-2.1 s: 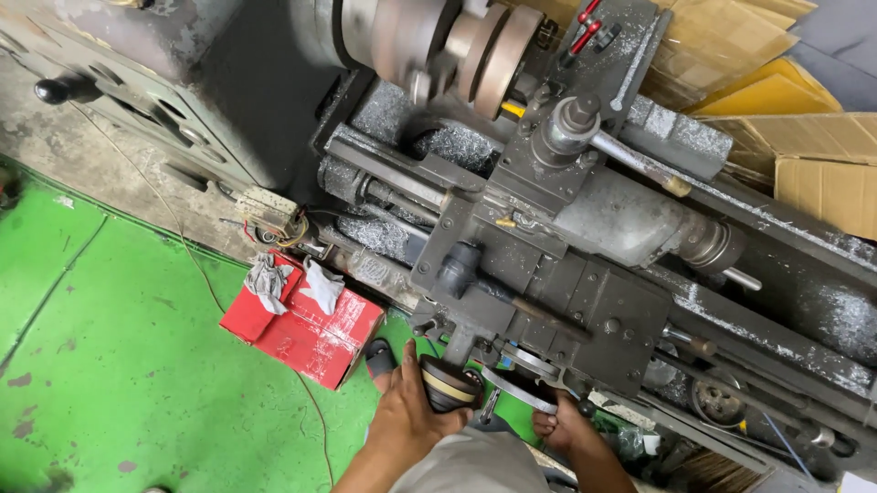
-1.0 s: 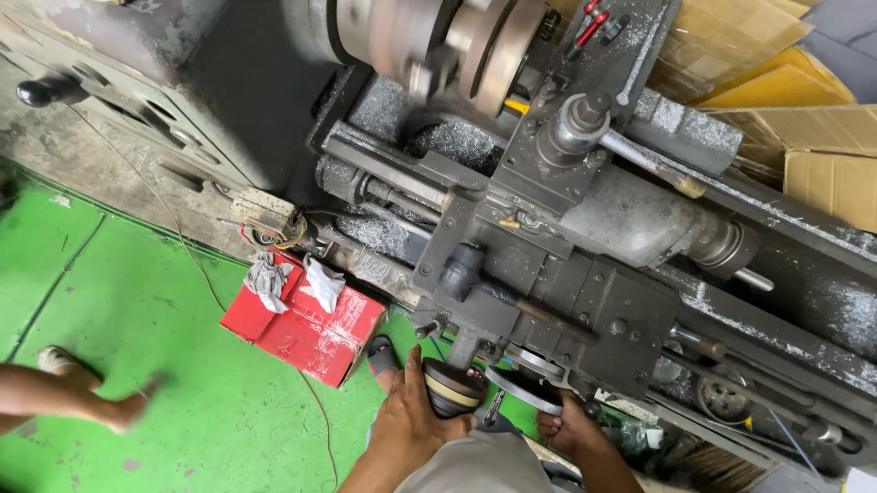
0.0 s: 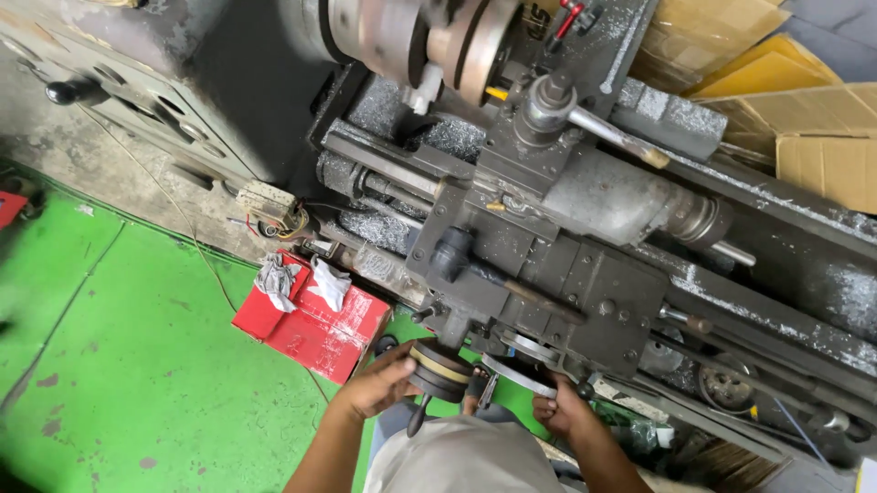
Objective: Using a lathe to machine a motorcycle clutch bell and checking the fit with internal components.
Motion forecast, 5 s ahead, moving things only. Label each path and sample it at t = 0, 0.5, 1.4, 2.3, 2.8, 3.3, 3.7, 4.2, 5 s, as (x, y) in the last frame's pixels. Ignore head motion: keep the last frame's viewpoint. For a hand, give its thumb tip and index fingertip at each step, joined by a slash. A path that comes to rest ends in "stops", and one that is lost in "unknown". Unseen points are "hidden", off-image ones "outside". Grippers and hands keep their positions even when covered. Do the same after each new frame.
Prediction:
left hand: (412, 363)/(415, 342) (451, 392)/(411, 335) (560, 402)/(508, 361) (552, 401)/(501, 361) (562, 432)/(533, 379) (410, 363)/(418, 345) (483, 414)/(405, 342) (475, 409)/(404, 337) (464, 397)/(407, 331)

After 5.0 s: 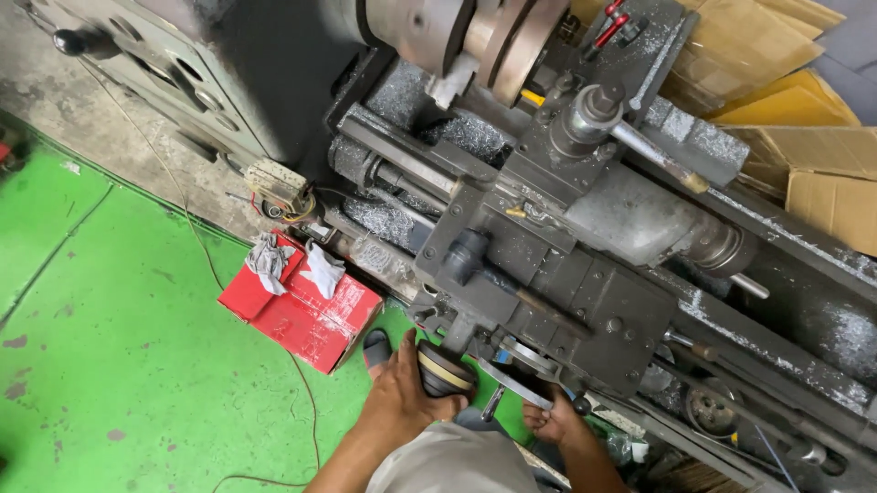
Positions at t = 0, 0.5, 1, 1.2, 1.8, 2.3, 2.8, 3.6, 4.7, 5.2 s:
silver handwheel with crank handle: (517, 383) (515, 386) (515, 387) (514, 387) (509, 381) (497, 382) (523, 390) (520, 387) (515, 382) (513, 383)
left hand: (465, 401)/(410, 328) (464, 404)/(409, 331) (464, 404)/(410, 328) (464, 404)/(409, 329) (401, 354)/(439, 358) (507, 450)/(453, 371) (548, 405)/(503, 358) (545, 405)/(499, 364) (564, 433)/(515, 371) (458, 406)/(423, 337)
right hand: (537, 382)/(543, 397) (539, 382)/(536, 396) (536, 384)/(537, 397) (537, 383)/(534, 397) (530, 377)/(531, 395) (531, 376)/(517, 396) (526, 387)/(528, 395) (520, 383)/(525, 390) (536, 388)/(522, 397) (535, 386)/(537, 398)

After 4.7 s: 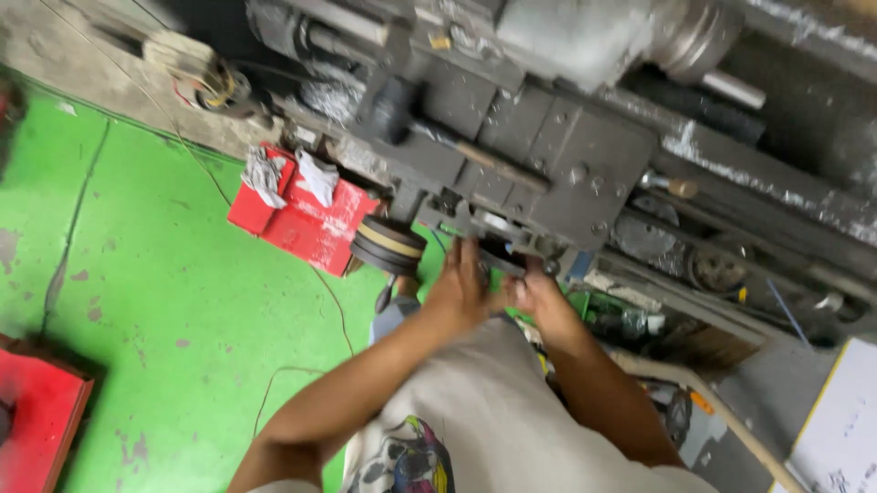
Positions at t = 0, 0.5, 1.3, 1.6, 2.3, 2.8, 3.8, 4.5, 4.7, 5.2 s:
left hand: (516, 287)/(469, 235) (394, 267)/(367, 209) (387, 257)/(358, 201) (406, 262)/(354, 205) (409, 261)/(349, 198) (405, 261)/(352, 196) (408, 261)/(353, 196) (406, 262)/(352, 197) (384, 252)/(363, 197) (350, 227)/(415, 234)
right hand: (516, 259)/(502, 270) (516, 258)/(517, 270) (521, 257)/(524, 267) (526, 257)/(518, 264) (524, 256)/(524, 266) (523, 257)/(529, 269) (529, 258)/(526, 270) (525, 259)/(528, 270) (525, 259)/(529, 270) (524, 252)/(517, 264)

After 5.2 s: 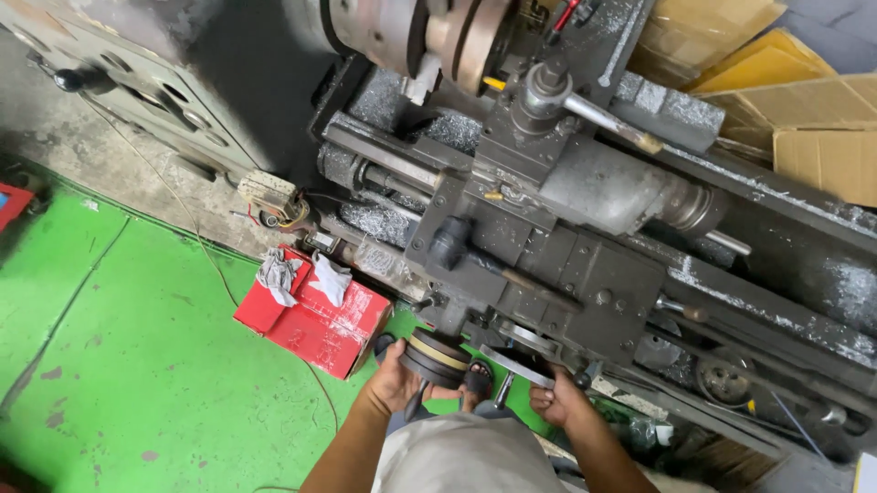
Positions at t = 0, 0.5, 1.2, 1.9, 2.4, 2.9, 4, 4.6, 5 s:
left hand: (401, 341)/(454, 347) (504, 400)/(433, 340) (554, 391)/(505, 351) (517, 381)/(503, 357) (536, 383)/(497, 341) (497, 399)/(432, 343) (455, 377)/(397, 325) (458, 367)/(407, 315) (455, 371)/(418, 314)

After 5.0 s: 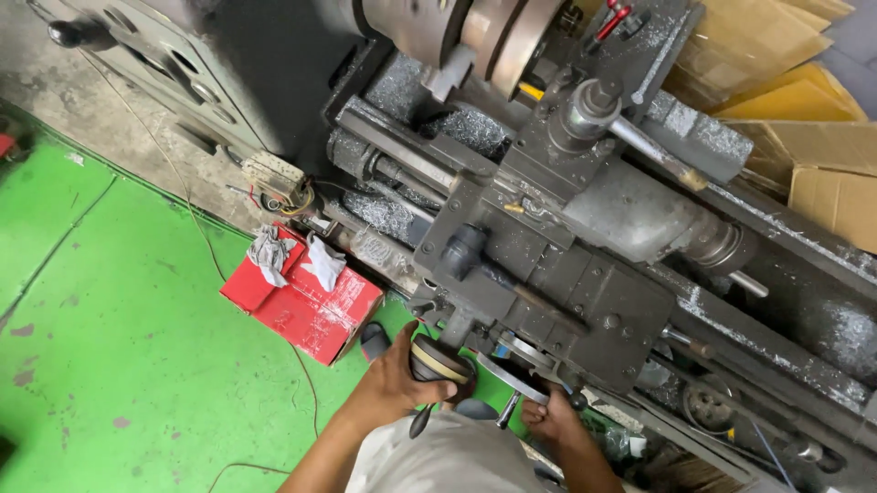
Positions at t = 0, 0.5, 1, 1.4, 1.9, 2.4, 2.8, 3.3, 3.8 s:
left hand: (454, 387)/(418, 319) (464, 392)/(410, 319) (465, 394)/(409, 319) (462, 394)/(410, 318) (464, 395)/(408, 316) (455, 388)/(414, 318) (405, 355)/(440, 361) (416, 363)/(437, 355) (572, 490)/(532, 400)

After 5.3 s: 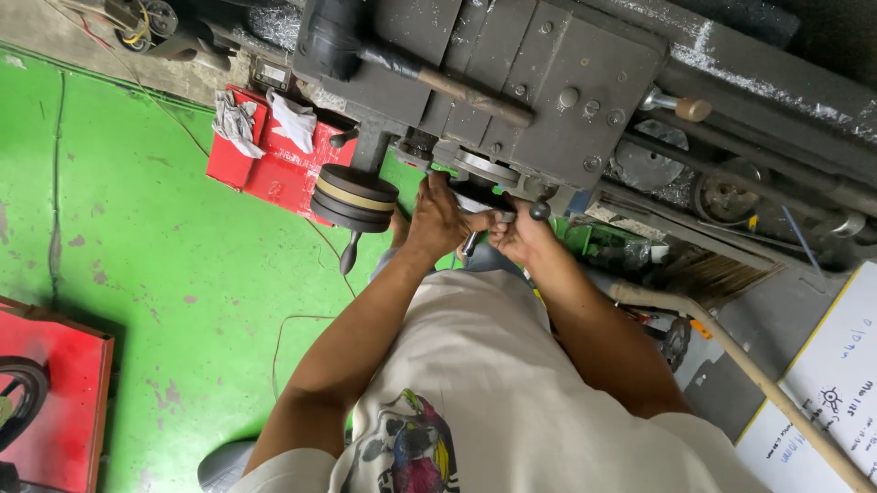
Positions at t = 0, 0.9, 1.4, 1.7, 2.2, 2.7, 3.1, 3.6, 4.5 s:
dark handwheel with tan band: (354, 199) (361, 202) (356, 197) (348, 199) (355, 195) (364, 195) (372, 196) stops
left hand: (499, 219)/(449, 183) (392, 225)/(313, 152) (373, 203)/(288, 149) (345, 220)/(316, 150) (361, 223)/(304, 149) (373, 222)/(311, 151) (383, 225)/(318, 153) (381, 225)/(315, 153) (319, 194)/(344, 165)
right hand: (505, 200)/(501, 209) (506, 197)/(502, 209) (509, 196)/(513, 208) (515, 196)/(516, 208) (523, 197)/(518, 209) (527, 197)/(521, 210) (523, 199)/(519, 212) (522, 203)/(518, 206) (521, 201)/(521, 203)

